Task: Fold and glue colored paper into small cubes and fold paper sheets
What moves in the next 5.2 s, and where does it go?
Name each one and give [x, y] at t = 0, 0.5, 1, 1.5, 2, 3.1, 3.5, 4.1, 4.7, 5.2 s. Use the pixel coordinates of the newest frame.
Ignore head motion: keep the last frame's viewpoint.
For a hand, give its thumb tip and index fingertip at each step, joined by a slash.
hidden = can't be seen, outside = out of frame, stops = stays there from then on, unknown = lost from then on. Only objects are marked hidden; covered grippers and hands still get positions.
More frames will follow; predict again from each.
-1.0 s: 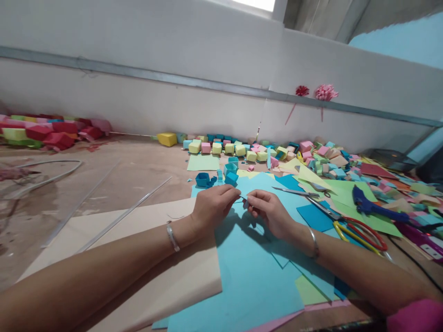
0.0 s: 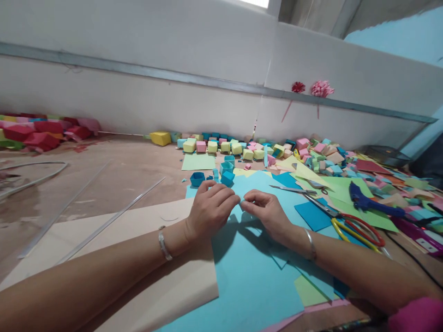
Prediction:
small light blue paper strip: [242, 201] [242, 200] [243, 201] [241, 203] [241, 201] [239, 210] [238, 209] [239, 205] [241, 201] [243, 195]
left hand: [235, 200]/[239, 203] [237, 201]/[239, 203] [242, 206]/[240, 209] [241, 201]/[238, 207] [236, 200]/[239, 193] [226, 212]/[234, 213] [227, 210]/[233, 207] [237, 213]/[237, 206] [238, 207]/[238, 203] [234, 199]/[242, 195]
right hand: [241, 204]/[244, 208] [239, 205]/[240, 200] [240, 204]/[247, 206] [240, 207]/[244, 208] [244, 203]/[242, 190] [244, 211]/[238, 208] [247, 210]/[237, 208] [247, 206]/[239, 204] [245, 202]/[241, 200] [248, 202]/[253, 208]

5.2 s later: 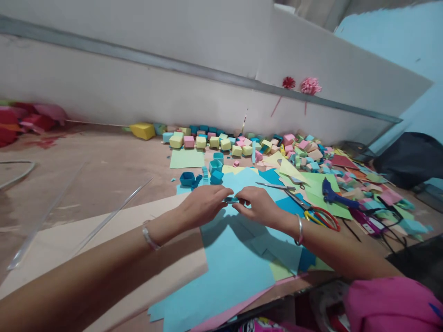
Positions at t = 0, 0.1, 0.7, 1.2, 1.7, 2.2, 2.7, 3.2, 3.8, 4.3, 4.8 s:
small light blue paper strip: [232, 197] [242, 196] [277, 223] [244, 248] [247, 253] [234, 248] [233, 249] [229, 252] [229, 271] [235, 276] [239, 277]
scissors with red and yellow handles: [307, 208] [307, 208] [307, 208] [307, 208] [307, 208] [307, 208] [308, 207] [296, 226] [268, 270] [266, 275] [267, 277]
left hand: [224, 201]/[231, 197] [224, 196]/[231, 190] [271, 235]/[266, 217] [249, 254]/[243, 246] [251, 257]/[243, 253] [237, 251]/[226, 244] [240, 254]/[230, 247] [232, 251]/[229, 252] [230, 272]/[231, 273] [232, 279]/[239, 282] [230, 283]/[240, 284]
right hand: [236, 204]/[240, 209] [246, 201]/[250, 207] [280, 233]/[270, 232] [259, 271]/[256, 254] [260, 268]/[256, 271] [275, 249]/[271, 249] [324, 219]/[315, 207] unknown

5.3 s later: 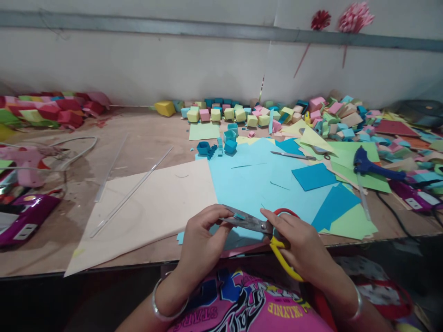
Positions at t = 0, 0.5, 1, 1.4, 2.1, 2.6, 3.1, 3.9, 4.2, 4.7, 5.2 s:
small light blue paper strip: [237, 218] [238, 218] [240, 215] [237, 214] [238, 213] [247, 209] [245, 211] [246, 217] [247, 219] [249, 226] [250, 227]
scissors with red and yellow handles: [268, 228] [270, 229] [277, 227] [319, 183] stops
left hand: [228, 221]/[237, 225] [232, 219]/[240, 225] [238, 216]/[244, 222] [240, 211]/[240, 214] [240, 214]/[239, 212] [245, 219]/[236, 209] [244, 223]/[241, 222] [244, 226]/[246, 223] [244, 229]/[246, 229] [245, 229]/[248, 232] [248, 228]/[249, 232]
right hand: [279, 241]/[261, 211] [282, 240]/[264, 214] [285, 235]/[272, 214] [330, 195]/[332, 179] [243, 222]/[243, 219] [250, 214]/[250, 210] [250, 217]/[248, 214] [255, 223]/[255, 228] [256, 223]/[256, 227] [256, 225]/[259, 229] [262, 236]/[253, 233]

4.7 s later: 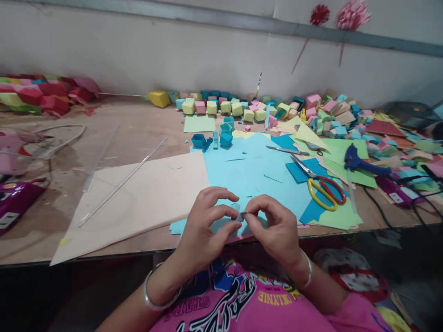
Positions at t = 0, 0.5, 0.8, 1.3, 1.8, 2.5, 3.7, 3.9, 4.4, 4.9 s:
small light blue paper strip: [242, 216] [242, 216] [242, 215] [241, 213] [242, 221] [244, 225] [243, 206] [246, 212] [246, 218] [247, 218]
left hand: [237, 219]/[240, 221] [240, 217]/[241, 221] [239, 216]/[243, 221] [242, 218]/[242, 221] [236, 221]/[241, 223] [245, 228]/[245, 231] [241, 215]/[240, 216] [240, 216]/[243, 220] [243, 220]/[245, 224] [242, 221]/[246, 227]
right hand: [249, 215]/[251, 218] [254, 225]/[245, 220] [254, 224]/[241, 221] [255, 223]/[240, 219] [244, 224]/[242, 221] [247, 224]/[254, 240] [242, 218]/[243, 214] [244, 219]/[243, 210] [252, 215]/[251, 217] [255, 223]/[246, 215]

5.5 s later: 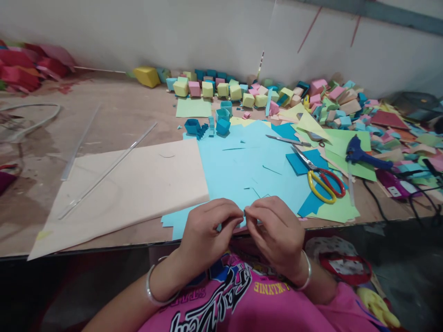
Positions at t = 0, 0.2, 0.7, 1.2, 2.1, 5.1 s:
small light blue paper strip: [244, 215] [244, 218] [244, 217] [246, 229] [245, 216] hidden
left hand: [238, 215]/[248, 221] [238, 218]/[247, 225] [237, 215]/[245, 220] [239, 230]/[246, 237] [238, 218]/[239, 223] unknown
right hand: [251, 215]/[243, 215] [252, 218]/[242, 215] [257, 221]/[239, 212] [247, 229]/[245, 223] [242, 234]/[241, 216] [378, 155]/[370, 146]

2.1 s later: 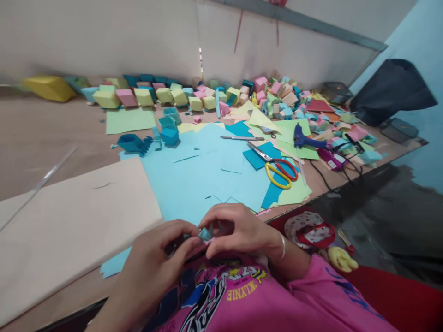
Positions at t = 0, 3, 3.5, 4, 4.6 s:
small light blue paper strip: [205, 234] hidden hidden [182, 214] [187, 212]
blue hot glue gun: [306, 140] [302, 137] [291, 164] [264, 229] [241, 240]
right hand: [202, 257]/[201, 236] [316, 140]/[309, 132] unknown

